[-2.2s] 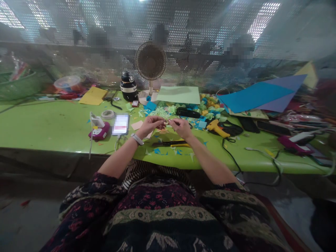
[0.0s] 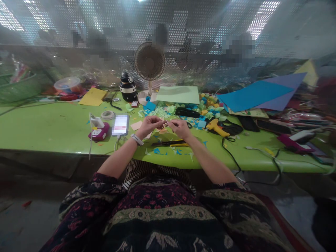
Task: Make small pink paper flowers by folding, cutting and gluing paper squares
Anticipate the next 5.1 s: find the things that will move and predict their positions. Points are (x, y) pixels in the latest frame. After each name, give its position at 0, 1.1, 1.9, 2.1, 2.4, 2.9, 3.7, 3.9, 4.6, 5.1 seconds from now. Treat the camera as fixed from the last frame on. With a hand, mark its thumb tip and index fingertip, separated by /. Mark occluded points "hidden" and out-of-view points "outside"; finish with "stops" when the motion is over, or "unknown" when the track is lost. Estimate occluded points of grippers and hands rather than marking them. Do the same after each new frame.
right hand: (166, 122)/(169, 129) (167, 125)/(165, 129) (166, 126)/(164, 128) (165, 126)/(163, 128) (164, 125)/(162, 124) (163, 124)/(161, 124) (164, 123)/(162, 121) stops

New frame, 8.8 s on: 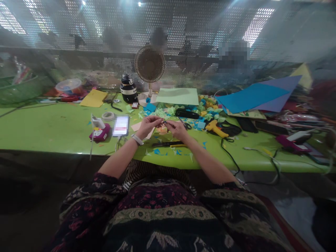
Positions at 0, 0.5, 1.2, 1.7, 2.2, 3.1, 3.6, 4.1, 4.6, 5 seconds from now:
small pink paper piece: (163, 122) (157, 118) (155, 116) (154, 116) (154, 116) (166, 125) (166, 125) (165, 124) hidden hidden
left hand: (163, 120)/(162, 121) (158, 114)/(156, 116) (157, 113)/(155, 115) (155, 112)/(153, 115) (157, 113)/(154, 115) (166, 126)/(165, 127) (165, 127)/(165, 128) (165, 127)/(165, 124) (162, 131)/(162, 127) (160, 128)/(160, 129)
right hand: (164, 124)/(161, 124) (164, 125)/(161, 124) (165, 125)/(161, 123) (166, 122)/(164, 122) (172, 127)/(172, 128) (166, 126)/(165, 125) (167, 126)/(165, 127) (167, 127)/(166, 127) (170, 128)/(169, 128) (171, 129)/(169, 129)

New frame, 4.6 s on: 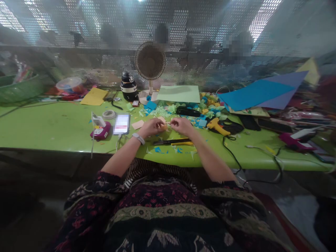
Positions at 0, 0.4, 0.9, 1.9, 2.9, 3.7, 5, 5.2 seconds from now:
pink paper flower: (164, 125) (162, 123) (162, 121) (165, 121) (166, 119) (167, 119) (159, 117) (159, 116)
left hand: (163, 129)/(163, 125) (161, 126)/(160, 127) (161, 123)/(160, 124) (165, 121)/(163, 123) (162, 122)/(165, 116) (163, 121)/(164, 114) (161, 113)/(159, 118) (161, 113)/(159, 119)
right hand: (171, 126)/(170, 126) (172, 127)/(170, 127) (167, 132)/(165, 133) (168, 123)/(167, 118) (168, 121)/(168, 120) (166, 119)/(169, 119) (210, 128)/(217, 121) (212, 129)/(220, 122)

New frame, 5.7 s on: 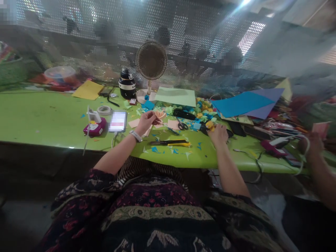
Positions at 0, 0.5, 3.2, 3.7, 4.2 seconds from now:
yellow hot glue gun: (212, 127) hidden (174, 122) (174, 122) hidden

